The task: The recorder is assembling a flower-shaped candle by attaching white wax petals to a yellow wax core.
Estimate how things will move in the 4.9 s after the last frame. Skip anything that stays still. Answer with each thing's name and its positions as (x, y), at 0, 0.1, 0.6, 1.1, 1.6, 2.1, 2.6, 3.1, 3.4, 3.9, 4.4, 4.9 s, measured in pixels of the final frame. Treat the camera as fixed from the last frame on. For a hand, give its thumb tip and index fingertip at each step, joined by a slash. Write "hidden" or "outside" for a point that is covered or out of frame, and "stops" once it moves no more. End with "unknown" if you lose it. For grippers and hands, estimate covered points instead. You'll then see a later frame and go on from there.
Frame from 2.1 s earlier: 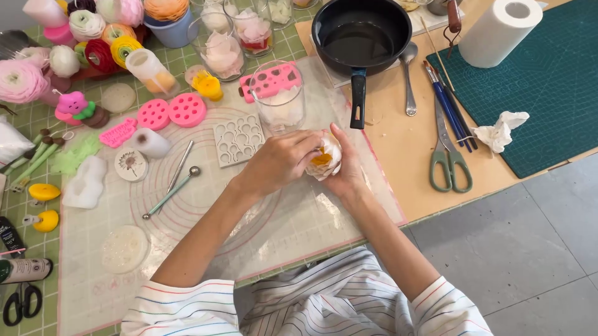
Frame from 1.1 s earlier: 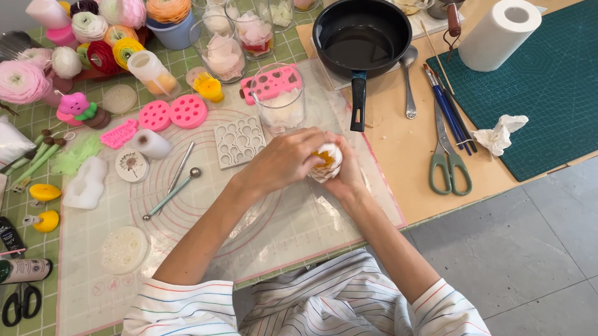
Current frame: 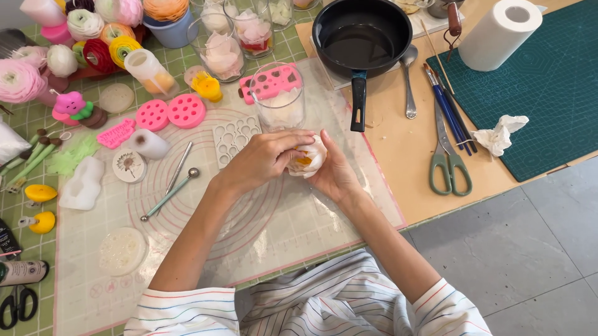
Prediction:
white wax flower candle with yellow core: (306, 158) (306, 160) (307, 161) (308, 160) (322, 155) (326, 149) (331, 136) (331, 127) (328, 142) (317, 153) (316, 153) (324, 145)
left hand: (300, 154)/(313, 139) (298, 155)/(313, 140) (297, 156)/(314, 142) (302, 154)/(313, 142) (335, 134)/(333, 128) (346, 128)/(330, 128) (317, 164)/(335, 107) (335, 155)/(318, 120) (314, 125)/(317, 104) (310, 126)/(313, 126) (311, 125)/(310, 131) (307, 128)/(314, 123)
right hand: (327, 132)/(300, 134) (321, 134)/(302, 135) (322, 136)/(305, 137) (324, 134)/(303, 138) (333, 130)/(302, 132) (331, 133)/(308, 136) (336, 127)/(311, 122) (343, 124)/(311, 123) (339, 128)/(308, 139) (326, 136)/(299, 153) (326, 135)/(301, 151) (330, 132)/(306, 145)

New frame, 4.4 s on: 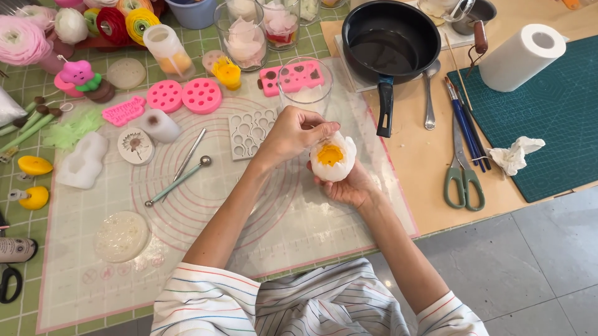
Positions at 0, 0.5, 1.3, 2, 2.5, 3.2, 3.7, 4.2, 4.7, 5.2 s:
white wax flower candle with yellow core: (333, 157) (343, 150) (340, 145) (335, 155) (348, 147) stops
left hand: (336, 129)/(332, 135) (332, 132)/(337, 127) (340, 187)/(352, 104) (309, 83)/(317, 76) (300, 90)/(303, 85) (314, 99)/(314, 101) (292, 100)/(308, 92) (299, 100)/(309, 99) (304, 95)/(309, 90) (301, 98)/(314, 87)
right hand: (342, 139)/(315, 153) (347, 137)/(322, 147) (364, 134)/(338, 126) (353, 133)/(325, 138) (366, 129)/(343, 131) stops

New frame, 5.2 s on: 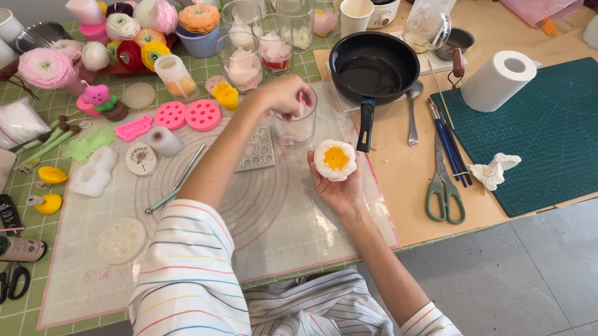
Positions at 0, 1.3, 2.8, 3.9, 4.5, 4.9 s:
white wax flower candle with yellow core: (335, 160) (316, 167) (335, 165) (328, 177) stops
thin white wax petal: hidden (327, 72) (367, 67) hidden hidden hidden
left hand: (292, 116)/(304, 107) (331, 73)/(341, 69) (361, 57)/(368, 53) (329, 160)/(327, 155) (321, 171)/(334, 156) (322, 172)/(332, 161)
right hand: (352, 144)/(329, 144) (344, 148)/(324, 147) (351, 148)/(333, 142) (345, 148)/(321, 152) (340, 150)/(328, 149) (336, 153)/(328, 152)

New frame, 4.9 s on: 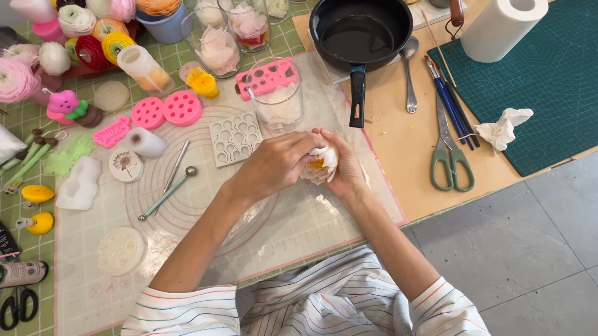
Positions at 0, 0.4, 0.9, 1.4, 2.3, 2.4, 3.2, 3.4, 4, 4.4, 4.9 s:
white wax flower candle with yellow core: (320, 163) (318, 161) (316, 149) (315, 141) (313, 142) (313, 141) (308, 121) (312, 117) (318, 120) (325, 129) (323, 132)
left hand: (310, 156)/(319, 143) (312, 153)/(322, 136) (309, 143)/(321, 115) (310, 126)/(322, 107) (308, 126)/(313, 119) (308, 125)/(313, 118) (304, 154)/(310, 91) (304, 156)/(307, 80) (309, 155)/(315, 87) (315, 159)/(330, 100) (320, 163)/(327, 103)
right hand: (325, 131)/(316, 131) (330, 131)/(318, 133) (328, 119)/(311, 121) (322, 115)/(306, 113) (323, 118)/(307, 116) (323, 115)/(306, 116) (327, 102)/(293, 106) (334, 103)/(298, 104) (346, 109)/(311, 103) (348, 112)/(320, 110) (346, 113)/(320, 111)

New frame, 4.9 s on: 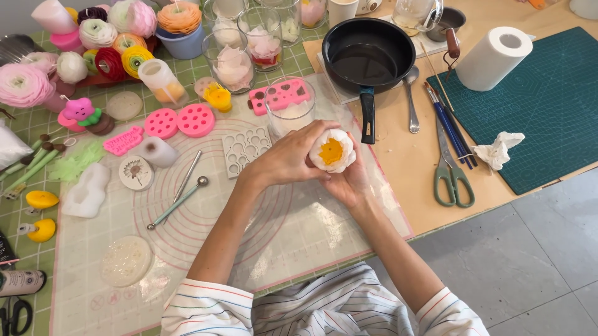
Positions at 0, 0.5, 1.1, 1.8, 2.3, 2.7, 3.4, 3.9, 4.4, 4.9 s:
white wax flower candle with yellow core: (332, 151) (332, 149) (329, 151) (329, 161) (329, 157) (332, 138) (333, 151) (331, 152) (335, 155) (338, 151)
left hand: (329, 180)/(338, 125) (331, 178)/(336, 127) (326, 184)/(337, 128) (326, 196)/(337, 138) (324, 196)/(338, 127) (326, 167)/(328, 109) (331, 184)/(331, 121) (334, 179)/(339, 120) (336, 177)/(350, 123) (334, 176)/(351, 123)

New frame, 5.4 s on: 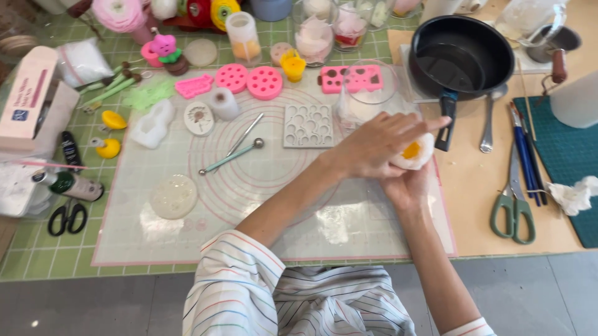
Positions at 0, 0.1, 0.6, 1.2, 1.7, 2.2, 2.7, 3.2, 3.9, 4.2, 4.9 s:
left hand: (403, 173)/(447, 117) (402, 173)/(445, 112) (399, 174)/(445, 106) (397, 170)/(438, 103) (397, 175)/(424, 113) (384, 88)/(386, 82) (367, 93)/(374, 87) (368, 93)/(372, 86) (365, 95)/(370, 85) (366, 94)/(370, 86) (370, 90)/(369, 84)
right hand: (425, 137)/(401, 122) (426, 137)/(399, 122) (425, 140)/(404, 124) (426, 140)/(407, 123) (434, 138)/(401, 128) (430, 139)/(399, 136) stops

